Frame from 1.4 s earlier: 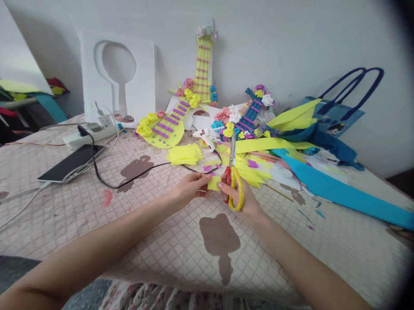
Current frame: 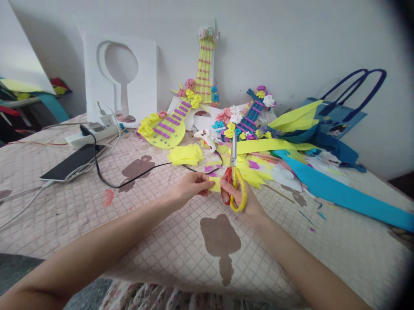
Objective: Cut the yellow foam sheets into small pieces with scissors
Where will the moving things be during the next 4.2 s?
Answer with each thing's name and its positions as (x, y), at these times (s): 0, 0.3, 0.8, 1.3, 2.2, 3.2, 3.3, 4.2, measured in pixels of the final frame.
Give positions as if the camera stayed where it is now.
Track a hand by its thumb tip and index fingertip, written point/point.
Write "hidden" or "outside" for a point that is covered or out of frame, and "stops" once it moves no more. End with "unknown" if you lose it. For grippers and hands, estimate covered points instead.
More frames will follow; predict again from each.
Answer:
scissors with red and yellow handles: (234, 173) (233, 174) (233, 173) (233, 173) (219, 181) stops
small yellow foam piece: (215, 184) (216, 183) (216, 186) (215, 187) (197, 153) stops
left hand: (217, 183)/(210, 186) (218, 183)/(210, 186) (218, 185)/(210, 187) (219, 185)/(212, 188) (197, 151)/(192, 156) stops
right hand: (220, 182)/(224, 183) (218, 185)/(224, 183) (219, 184)/(225, 182) (219, 185)/(224, 182) (217, 187)/(214, 192) (211, 192)/(213, 195) stops

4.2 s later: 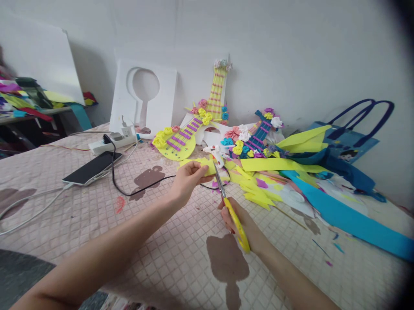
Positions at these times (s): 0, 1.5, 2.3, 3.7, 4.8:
small yellow foam piece: (210, 169) (211, 172) (212, 173) (212, 173) (216, 197)
left hand: (209, 167)/(203, 170) (212, 171)/(205, 173) (213, 172)/(207, 174) (213, 172)/(207, 175) (218, 198)/(212, 197)
right hand: (221, 208)/(222, 212) (225, 208)/(221, 214) (221, 206)/(223, 214) (220, 207)/(223, 214) (235, 197)/(232, 198)

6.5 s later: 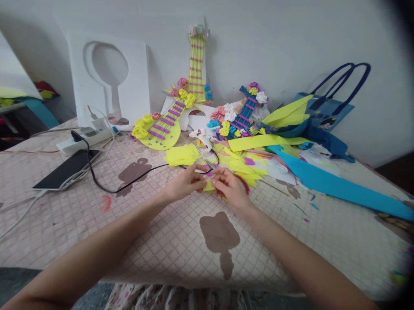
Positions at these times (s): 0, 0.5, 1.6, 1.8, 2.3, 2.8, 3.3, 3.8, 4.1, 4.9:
small yellow foam piece: (204, 183) (211, 181) (208, 180) (210, 183) stops
left hand: (207, 185)/(208, 173) (209, 185)/(207, 184) (208, 184)/(206, 176) (210, 188)/(209, 179) (212, 196)/(212, 182) (209, 190)/(216, 182) (215, 188)/(212, 187) (215, 193)/(210, 182) (212, 187)/(210, 181) (215, 189)/(211, 180)
right hand: (213, 180)/(214, 175) (220, 173)/(217, 173) (211, 183)/(213, 186) (211, 184)/(215, 187) (212, 186)/(215, 188) (216, 181)/(220, 184) (216, 182)/(218, 186) (213, 185)/(215, 188) (217, 180)/(219, 184) (214, 185)/(216, 187)

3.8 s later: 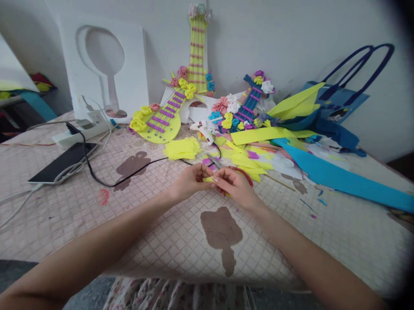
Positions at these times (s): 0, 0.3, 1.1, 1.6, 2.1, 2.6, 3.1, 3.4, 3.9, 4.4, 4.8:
left hand: (217, 187)/(212, 176) (214, 181)/(212, 174) (217, 182)/(212, 174) (216, 184)/(210, 175) (218, 184)/(213, 179) (214, 175)/(213, 181) (215, 179)/(213, 182) (214, 179)/(212, 182) (215, 179)/(212, 183) (215, 176)/(215, 182) (217, 179)/(214, 182)

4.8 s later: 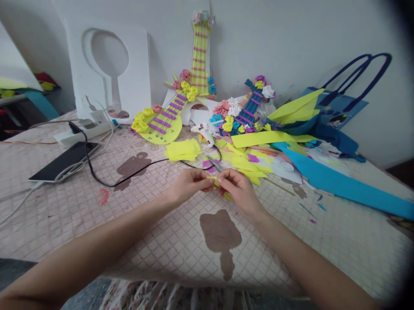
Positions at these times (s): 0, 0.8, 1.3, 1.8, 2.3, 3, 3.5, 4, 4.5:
scissors with red and yellow handles: (220, 171) (220, 171) (220, 171) (220, 171) (225, 177) (231, 164) (233, 168) (223, 175) (211, 183)
small yellow foam piece: (214, 180) (212, 183) (213, 180) (213, 181) (195, 166) (205, 172) (211, 177) (194, 154) (191, 152)
left hand: (217, 181)/(214, 185) (221, 191)/(216, 194) (219, 189)/(214, 189) (216, 181)/(210, 184) (199, 162)/(194, 168) (209, 171)/(203, 177) (213, 176)/(209, 180) (193, 150)/(191, 156) (192, 150)/(188, 155)
right hand: (219, 178)/(221, 182) (217, 181)/(220, 185) (217, 179)/(221, 184) (213, 183)/(219, 189) (230, 188)/(237, 180) (219, 182)/(225, 178) (214, 181)/(222, 180) unknown

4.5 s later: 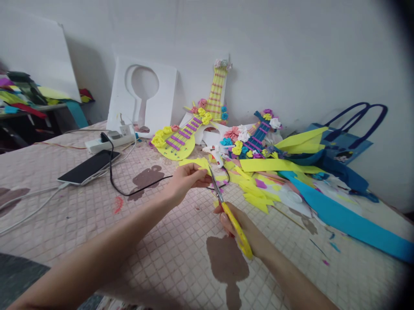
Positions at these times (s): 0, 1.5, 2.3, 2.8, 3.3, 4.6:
scissors with red and yellow handles: (224, 205) (225, 204) (224, 202) (223, 203) (234, 196) (236, 196)
small yellow foam piece: (208, 172) (210, 173) (209, 172) (208, 173) (205, 177) (223, 201)
left hand: (209, 171)/(204, 175) (210, 172)/(206, 175) (210, 172)/(205, 174) (210, 172)/(204, 174) (209, 176)/(204, 179) (229, 203)/(222, 205)
right hand: (217, 216)/(217, 216) (221, 213)/(218, 215) (220, 211)/(219, 217) (217, 211)/(219, 218) (231, 200)/(229, 211) (226, 208)/(230, 202)

